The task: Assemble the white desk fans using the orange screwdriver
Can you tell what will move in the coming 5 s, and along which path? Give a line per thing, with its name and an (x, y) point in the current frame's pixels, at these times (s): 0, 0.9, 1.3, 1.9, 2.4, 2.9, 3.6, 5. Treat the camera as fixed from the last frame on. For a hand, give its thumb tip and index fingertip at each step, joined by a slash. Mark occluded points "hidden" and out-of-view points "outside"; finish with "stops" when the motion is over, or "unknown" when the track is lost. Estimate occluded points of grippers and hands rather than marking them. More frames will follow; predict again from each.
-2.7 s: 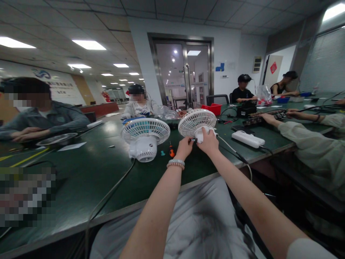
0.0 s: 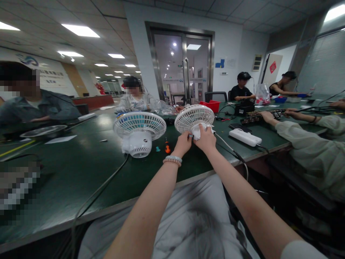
left hand: (191, 137)/(193, 136) (191, 138)/(193, 136) (190, 139)/(192, 136) (191, 138)/(193, 136) (192, 138)/(193, 135) (187, 146)/(190, 142) (184, 139)/(188, 138) (189, 137)/(191, 135)
right hand: (196, 139)/(201, 125) (195, 139)/(201, 125) (194, 139)/(195, 131) (195, 140)/(194, 133) stops

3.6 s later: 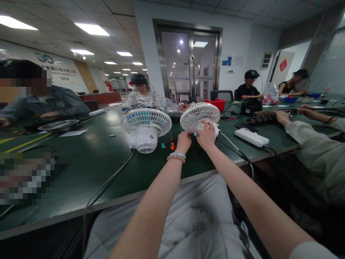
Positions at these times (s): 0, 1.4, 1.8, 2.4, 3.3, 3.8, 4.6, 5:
orange and black screwdriver: (172, 143) (172, 143) (172, 143) (172, 143) (172, 143) (174, 142) (177, 139) (179, 140)
left hand: (189, 136)/(192, 135) (194, 135)/(196, 133) (193, 134)/(194, 132) (194, 134)/(194, 131) (189, 138)/(190, 131) (176, 145)/(175, 144) (177, 140)/(175, 138) (178, 141)/(176, 139)

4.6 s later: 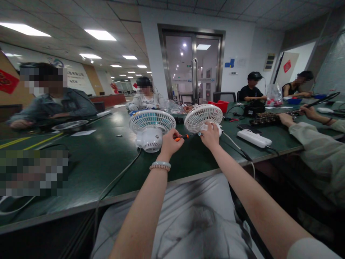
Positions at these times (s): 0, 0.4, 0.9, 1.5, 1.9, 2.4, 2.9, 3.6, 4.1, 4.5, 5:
left hand: (181, 139)/(179, 137) (182, 140)/(180, 138) (184, 140)/(182, 138) (183, 140)/(182, 139) (183, 140)/(181, 139) (183, 140)/(181, 139) (182, 140)/(181, 139) (185, 135)/(178, 133) (182, 133)/(175, 131) (172, 132)/(168, 129) (173, 129)/(174, 132)

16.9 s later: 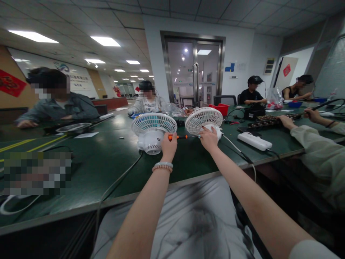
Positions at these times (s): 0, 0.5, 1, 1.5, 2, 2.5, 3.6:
left hand: (176, 133)/(174, 137) (177, 133)/(173, 136) (176, 133)/(173, 137) (176, 133)/(173, 138) (176, 133)/(174, 138) (174, 139)/(173, 133) (176, 141)/(174, 133)

